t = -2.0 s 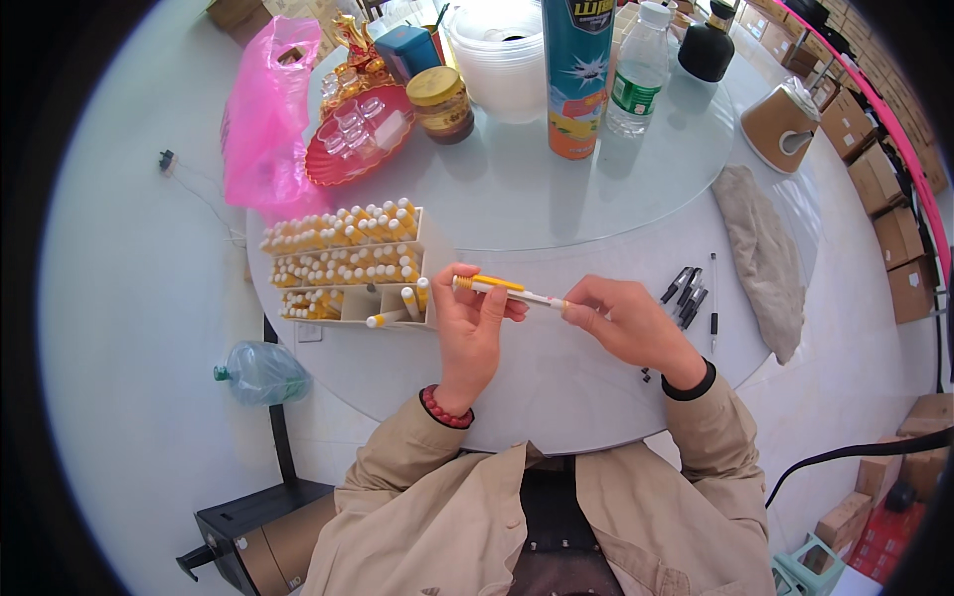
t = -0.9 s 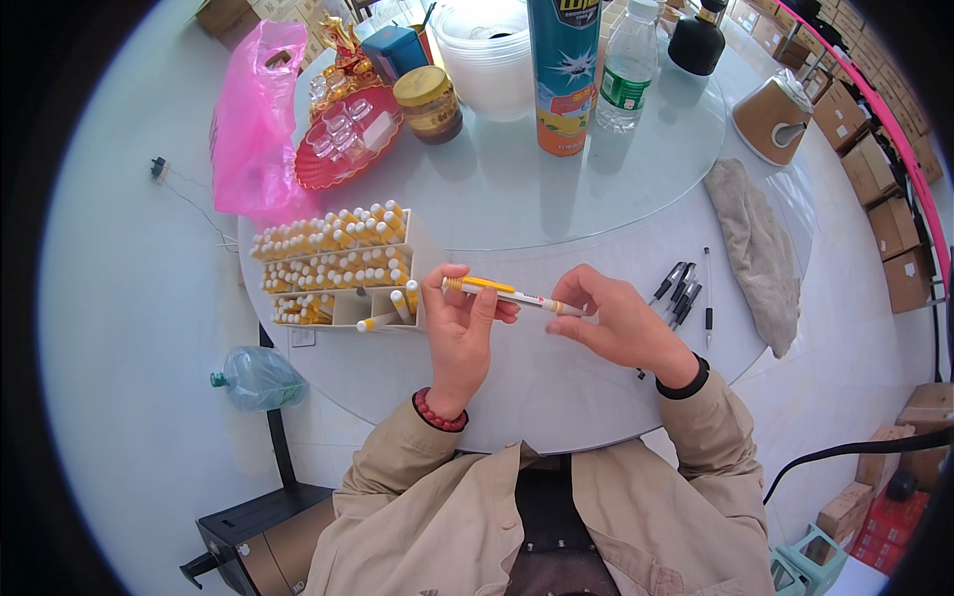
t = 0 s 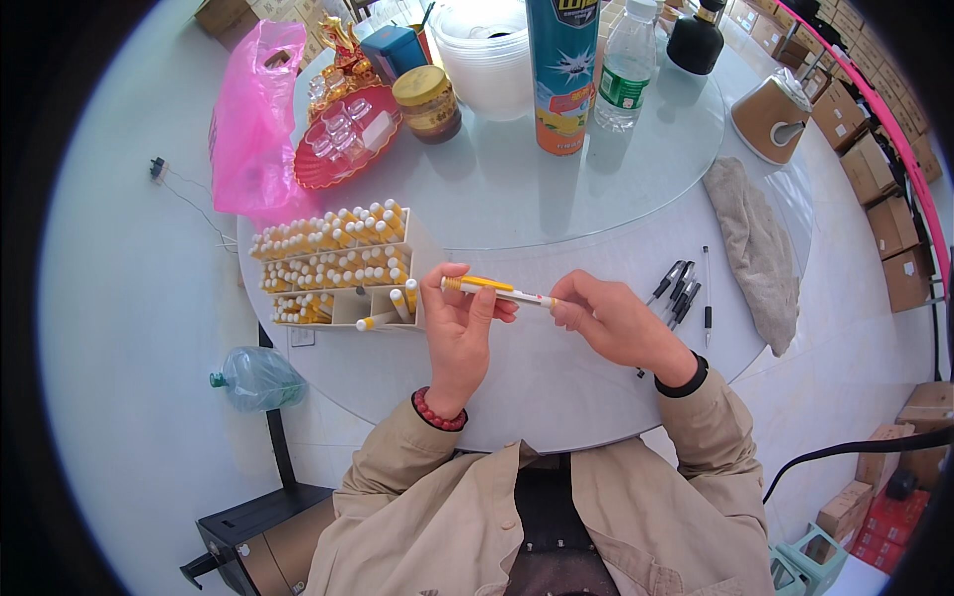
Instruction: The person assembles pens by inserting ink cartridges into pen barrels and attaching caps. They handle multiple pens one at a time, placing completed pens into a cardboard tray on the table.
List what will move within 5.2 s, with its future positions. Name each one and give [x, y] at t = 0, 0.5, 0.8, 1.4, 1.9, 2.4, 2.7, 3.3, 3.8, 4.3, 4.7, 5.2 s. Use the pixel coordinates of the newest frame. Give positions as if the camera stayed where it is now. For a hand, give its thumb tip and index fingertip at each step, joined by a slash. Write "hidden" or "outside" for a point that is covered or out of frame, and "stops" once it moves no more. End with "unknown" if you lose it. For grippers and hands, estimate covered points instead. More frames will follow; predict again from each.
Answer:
yellow and white pen: [508, 295] [508, 296] [509, 296] [510, 298] [509, 297] [528, 283] [520, 263] [419, 296] [379, 267] [357, 275] [249, 257] [302, 263]
bunch of yellow and white pens: [396, 307] [396, 307] [396, 307] [396, 307] [396, 307] [396, 307] [396, 307] [396, 307] [373, 309] [361, 310] [270, 315] [325, 313]
bunch of thin black-ended pen parts: hidden hidden hidden hidden hidden hidden hidden hidden hidden [405, 358] [350, 358] [354, 350]
left hand: [484, 289]/[466, 264] [485, 290]/[467, 265] [485, 291]/[468, 264] [487, 290]/[469, 268] [505, 298]/[481, 263] [365, 329]/[347, 299] [380, 317]/[365, 279] [375, 307]/[365, 295] [285, 362]/[275, 355] [372, 312]/[369, 288] [288, 313]/[286, 284] [317, 300]/[312, 275]
right hand: [552, 321]/[561, 303] [554, 314]/[552, 311] [556, 307]/[561, 305] [552, 321]/[553, 313] [548, 324]/[549, 309] [546, 314]/[543, 303] [522, 317]/[519, 298] [428, 311]/[421, 275] [407, 314]/[397, 283] [389, 312]/[377, 290] [311, 315]/[301, 295] [331, 303]/[335, 290]

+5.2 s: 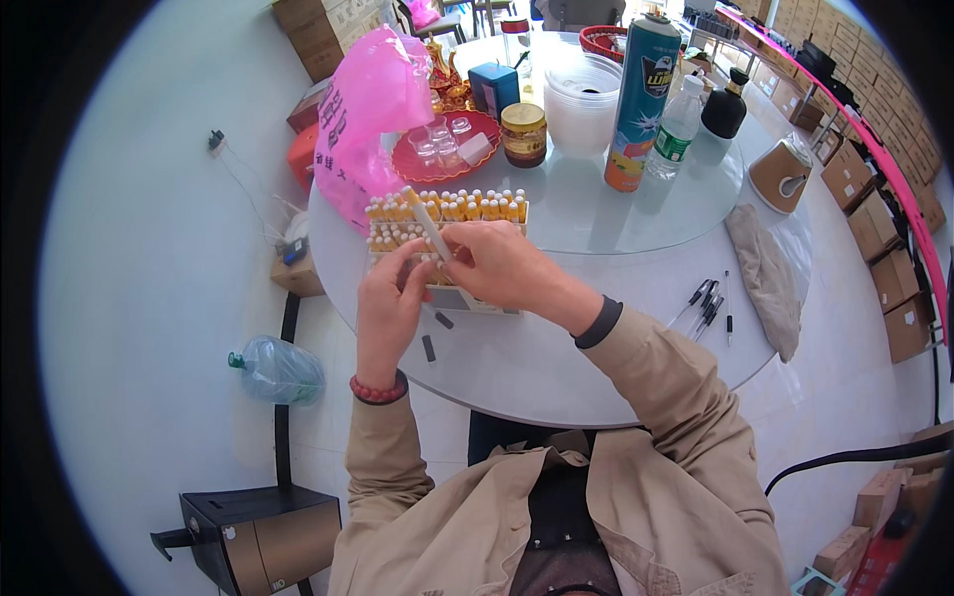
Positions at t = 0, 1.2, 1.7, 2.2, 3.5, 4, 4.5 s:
bunch of thin black-ended pen parts: [432, 325] [491, 270] hidden hidden [501, 288] stops
clear pen with black grip: hidden hidden hidden [678, 315] [611, 305] [612, 306] [608, 297]
left hand: [427, 263]/[423, 242] [465, 225]/[460, 212] [494, 240]/[489, 232] [529, 258]/[531, 250] [592, 313]/[587, 307] [593, 313]/[589, 310] [589, 308]/[586, 303]
right hand: [448, 263]/[450, 255] [548, 261]/[542, 254] [594, 303]/[591, 293] [689, 310]/[685, 302] [636, 298]/[625, 296] [634, 300]/[626, 298] [648, 263]/[635, 283]

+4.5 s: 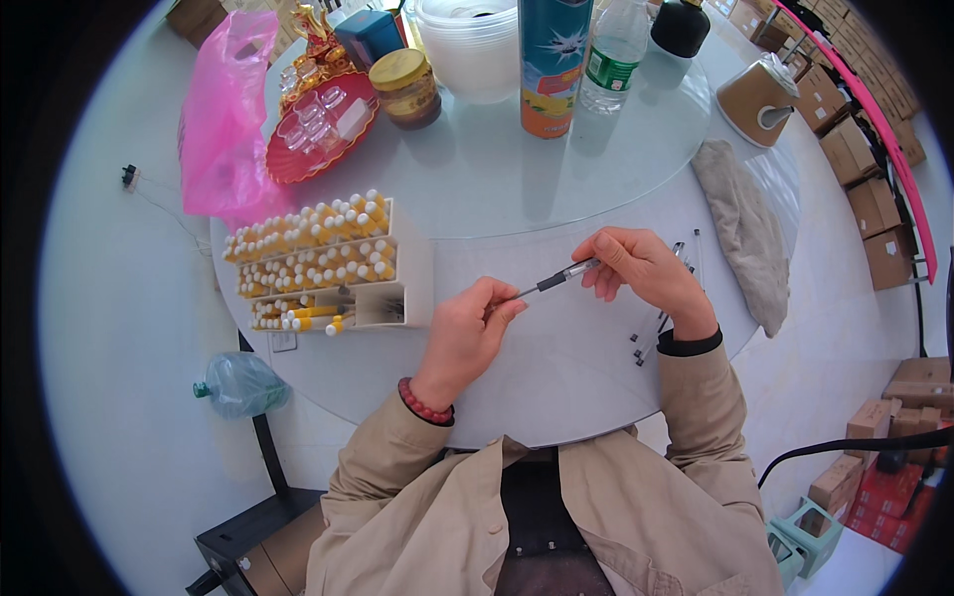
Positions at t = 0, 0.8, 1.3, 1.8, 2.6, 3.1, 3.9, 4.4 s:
clear pen with black grip: [538, 286] [541, 290] [560, 276] [563, 275] [527, 310] [527, 312] [527, 309] [524, 302]
clear pen cap with black clip: [583, 265] [577, 270] [603, 251] [605, 251] [552, 290] [556, 294] [554, 286] [547, 273]
left hand: [515, 302]/[510, 296] [518, 308]/[513, 306] [459, 264]/[526, 291] [509, 293]/[529, 291] [535, 315]/[527, 304] [535, 316]/[530, 308] [537, 312]/[523, 313] [536, 305]/[528, 307]
right hand: [587, 238]/[574, 262] [576, 254]/[587, 284] [599, 230]/[613, 268] [600, 229]/[616, 268] [549, 270]/[567, 301] [552, 276]/[570, 305] [550, 266]/[562, 290] [550, 256]/[534, 267]

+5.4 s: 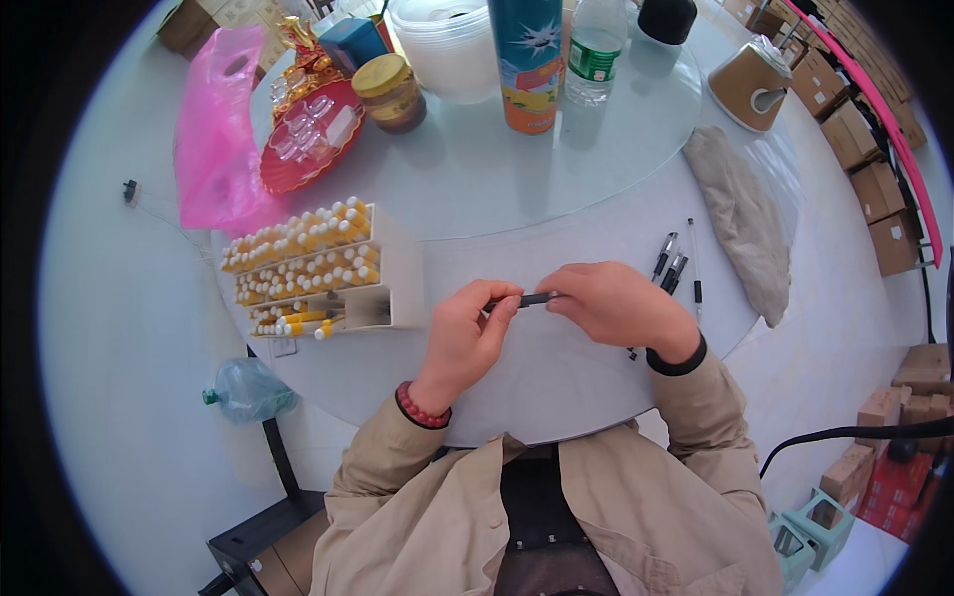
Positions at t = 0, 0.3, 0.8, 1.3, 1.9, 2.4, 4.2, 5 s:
clear pen with black grip: [525, 301] [518, 317] [537, 436] [558, 393] [578, 297] [573, 290] [578, 269] [559, 310]
left hand: [511, 296]/[515, 293] [514, 311]/[507, 324] [529, 420]/[511, 456] [546, 376]/[534, 418] [514, 304]/[528, 322] [520, 316]/[519, 289] [524, 322]/[521, 302] [526, 319]/[520, 312]
right hand: [552, 309]/[547, 297] [527, 329]/[539, 318] [551, 437]/[581, 422] [568, 399]/[592, 382] [565, 312]/[580, 301] [557, 303]/[564, 292] [571, 278]/[567, 268] [551, 315]/[555, 309]

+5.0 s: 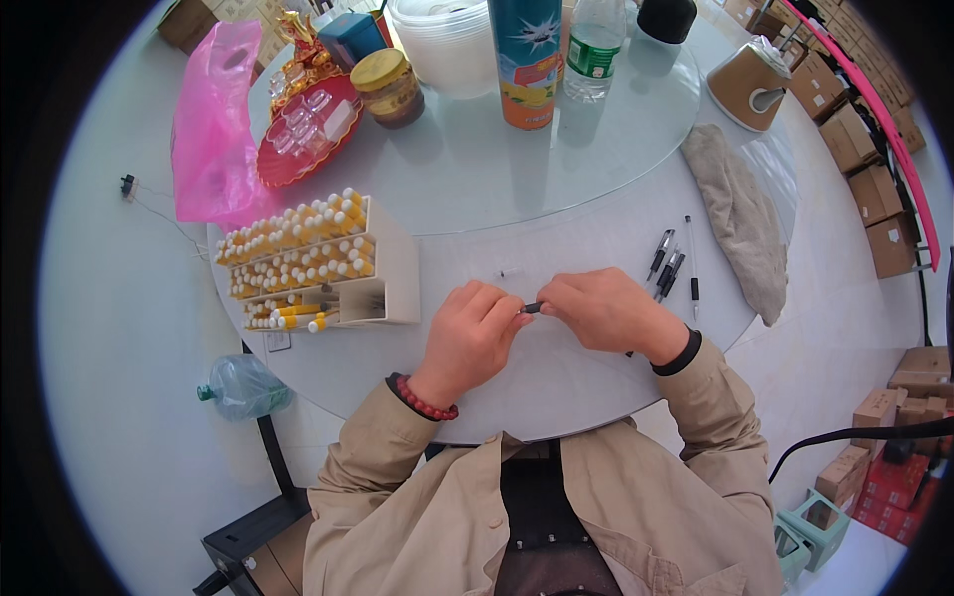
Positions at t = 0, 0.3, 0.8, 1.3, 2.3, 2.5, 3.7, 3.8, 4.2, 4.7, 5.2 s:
clear pen with black grip: [555, 305] [550, 305] [546, 300] [539, 307] [569, 319] [569, 320] [550, 297] [552, 290] [554, 286] [602, 250] [583, 267]
clear pen barrel with black grip and silver tip: [693, 268] [693, 268] [693, 268] [693, 268] [693, 270] [676, 216] [548, 261] stops
black ink refill: hidden hidden hidden hidden hidden hidden hidden hidden hidden [531, 280] [521, 298]
left hand: [522, 315]/[516, 307] [520, 311]/[508, 314] [512, 302]/[502, 319] [510, 299]/[499, 312] [519, 318]/[510, 322] [519, 319]/[511, 322] [506, 304]/[498, 319] unknown
right hand: [547, 311]/[551, 304] [540, 314]/[551, 308] [536, 310]/[549, 304] [519, 297]/[513, 259] [691, 237]/[700, 230] [667, 220]/[665, 207] [555, 300]/[555, 291] [555, 290]/[556, 283] [570, 292]/[570, 276] [613, 258]/[614, 244] [599, 270]/[597, 256]

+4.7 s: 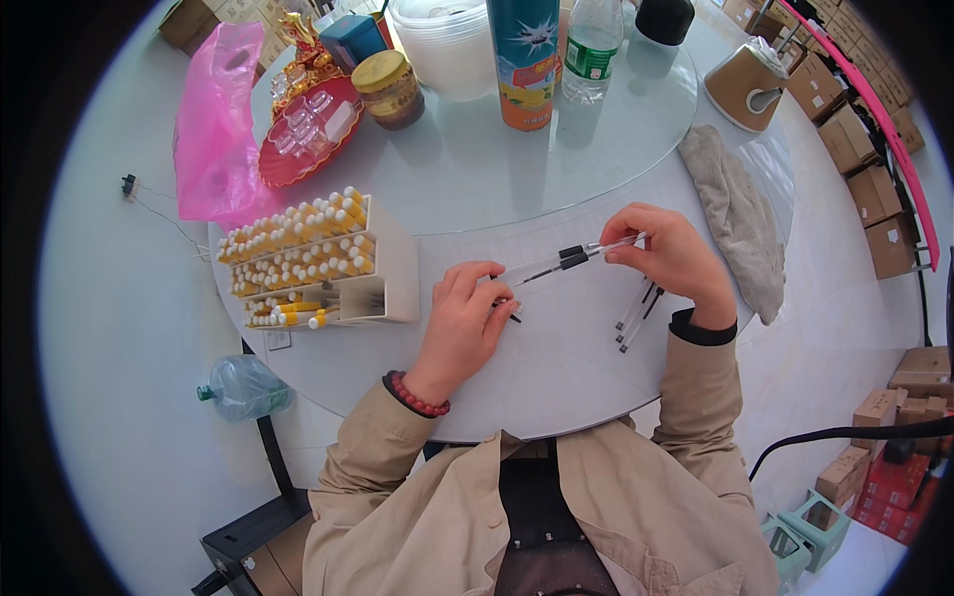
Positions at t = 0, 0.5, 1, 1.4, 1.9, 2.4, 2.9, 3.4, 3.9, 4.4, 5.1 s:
clear pen with black grip: [599, 249] [580, 266] [628, 223] [572, 271] stops
black ink refill: [529, 279] [520, 297] [517, 286] [536, 306] [539, 305] [547, 314] stops
clear pen with black grip: hidden hidden [641, 291] [641, 291] [641, 291] [641, 291] [649, 278] [615, 281] [519, 317] [510, 333] [505, 321]
clear pen cap with black clip: hidden hidden hidden hidden hidden hidden [662, 232] [624, 221] [552, 271] [574, 235] [602, 273]
left hand: [509, 306]/[504, 297] [511, 306]/[506, 297] [497, 300]/[493, 295] [511, 317]/[509, 310] [516, 318]/[510, 314] [524, 327]/[518, 320] [524, 331]/[517, 320] [513, 306]/[515, 295] [515, 307]/[530, 305] [520, 319]/[532, 334] [503, 299]/[531, 300]
right hand: [611, 257]/[611, 243] [596, 269]/[594, 255] [638, 234]/[639, 221] [587, 276]/[583, 262] [611, 242]/[609, 231] [655, 230]/[674, 225] [649, 232]/[666, 225] [621, 212]/[617, 206] [538, 277]/[540, 279] [587, 217]/[583, 230] [605, 278]/[603, 267]

